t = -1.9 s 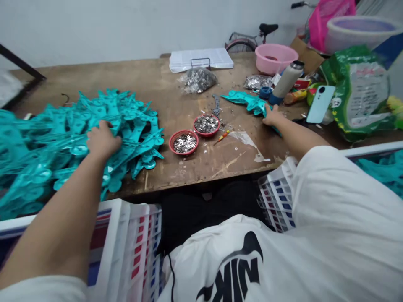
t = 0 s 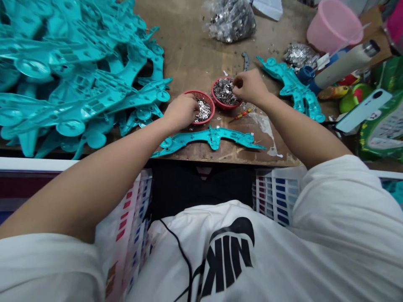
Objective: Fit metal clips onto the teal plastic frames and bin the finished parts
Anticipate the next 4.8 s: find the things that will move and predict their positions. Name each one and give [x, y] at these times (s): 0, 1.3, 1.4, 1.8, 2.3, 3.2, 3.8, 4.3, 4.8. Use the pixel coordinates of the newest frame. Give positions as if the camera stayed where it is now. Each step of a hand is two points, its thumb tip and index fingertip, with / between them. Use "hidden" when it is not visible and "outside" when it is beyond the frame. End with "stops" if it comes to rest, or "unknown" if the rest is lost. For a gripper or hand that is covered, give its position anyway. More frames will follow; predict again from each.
teal plastic frame: [214, 137] [209, 136] [209, 137] [210, 136] [210, 138] [210, 138] [209, 139] [209, 139] [200, 138]
small red and yellow screwdriver: [242, 114] [242, 114] [242, 114] [242, 114] [242, 114] [242, 114] [242, 114] [242, 114] [235, 119]
right hand: [228, 90]/[226, 88] [227, 136]/[225, 132] [227, 139]/[227, 135] [229, 137]/[228, 137] [217, 132]/[217, 123] [220, 120]/[214, 126] [224, 139]/[222, 136] [219, 140]/[221, 136] [227, 124]/[225, 125]

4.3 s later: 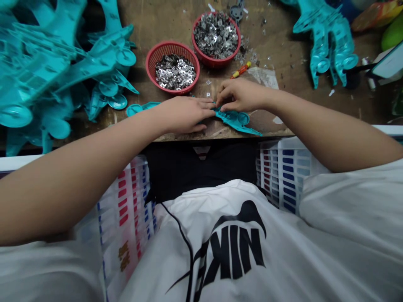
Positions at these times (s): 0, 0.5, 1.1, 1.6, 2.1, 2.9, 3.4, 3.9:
teal plastic frame: [199, 112] [188, 113] [188, 113] [189, 112] [188, 113] [191, 110] outside [317, 6]
small red and yellow screwdriver: [240, 71] [230, 81] [217, 102] [224, 87] [220, 97] [220, 77] stops
left hand: [204, 127]/[217, 119] [203, 109]/[205, 104] [201, 111]/[202, 111] [198, 110]/[202, 106] [200, 111]/[204, 109] [199, 102]/[200, 102] [99, 42]/[68, 43] unknown
right hand: [212, 112]/[214, 107] [222, 90]/[219, 91] [217, 107]/[213, 110] [211, 85]/[211, 80] [208, 91]/[211, 87] [222, 115]/[205, 98] [354, 15]/[325, 16] [206, 59]/[193, 22]

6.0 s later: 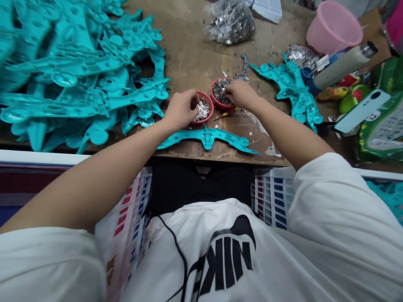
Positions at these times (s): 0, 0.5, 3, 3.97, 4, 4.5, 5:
teal plastic frame: [208, 137] [208, 137] [206, 137] [200, 138] [200, 139] [200, 139] [195, 141]
left hand: [194, 110]/[199, 105] [195, 108]/[203, 107] [212, 136]/[220, 142] [210, 141]/[216, 140] [210, 141]/[216, 140] [210, 140]/[217, 140] [202, 139]/[203, 140]
right hand: [223, 96]/[221, 97] [222, 97]/[222, 93] [224, 138]/[223, 143] [219, 138]/[215, 141] [219, 138]/[215, 141] [219, 140]/[219, 143] [221, 126]/[217, 120]

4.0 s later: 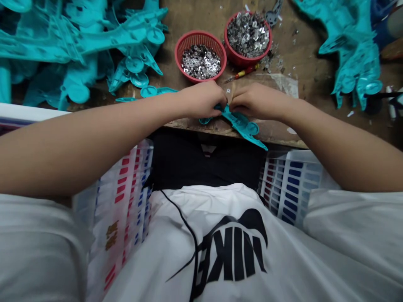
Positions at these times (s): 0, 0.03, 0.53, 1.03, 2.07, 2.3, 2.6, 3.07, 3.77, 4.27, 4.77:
teal plastic frame: [207, 109] [207, 109] [207, 110] [200, 112] [199, 113] stops
small red and yellow screwdriver: [242, 74] [242, 74] [242, 74] [239, 86] [233, 106] [234, 105] [234, 105] [235, 105] [236, 104] [241, 102] [242, 103]
left hand: [219, 113]/[226, 112] [218, 113]/[226, 112] [219, 112]/[227, 113] [209, 110]/[210, 112] unknown
right hand: [230, 110]/[225, 114] [230, 110]/[225, 114] [230, 113]/[230, 117] [234, 94]/[229, 86] [224, 108]/[220, 112] [223, 109]/[221, 112] [223, 108]/[220, 111] [227, 109]/[216, 108] [232, 105]/[224, 106] [239, 101]/[233, 102] [238, 103]/[232, 103]

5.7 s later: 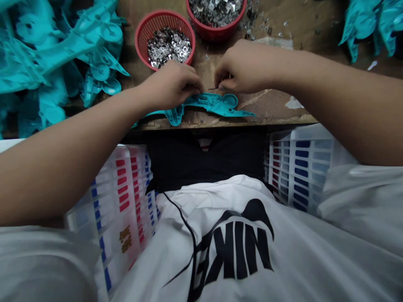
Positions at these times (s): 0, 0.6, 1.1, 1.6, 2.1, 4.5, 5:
left hand: [203, 98]/[205, 98] [204, 97]/[206, 96] [199, 91]/[201, 92] [197, 89]/[200, 92] [201, 89]/[199, 93] [196, 106]/[199, 105] [202, 101]/[207, 101]
right hand: [221, 85]/[215, 87] [222, 84]/[216, 86] [222, 84]/[216, 85] [225, 84]/[215, 86] [225, 85]/[215, 86] [230, 90]/[220, 95] [216, 83]/[207, 77]

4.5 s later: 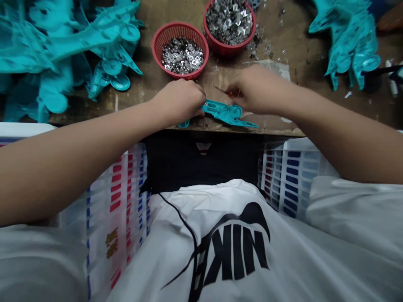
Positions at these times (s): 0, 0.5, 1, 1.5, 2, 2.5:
teal plastic frame: [186, 111] [189, 109] [191, 110] [186, 72] outside outside
small red and yellow screwdriver: [229, 94] [228, 88] [260, 93] stops
left hand: [202, 110]/[203, 110] [207, 106]/[211, 107] [203, 107]/[207, 107] [248, 155]/[249, 152] [220, 127]/[216, 127] [65, 11]/outside
right hand: [235, 100]/[224, 103] [224, 92]/[215, 85] [218, 116]/[220, 100] [232, 94]/[233, 86] outside [337, 8]/outside

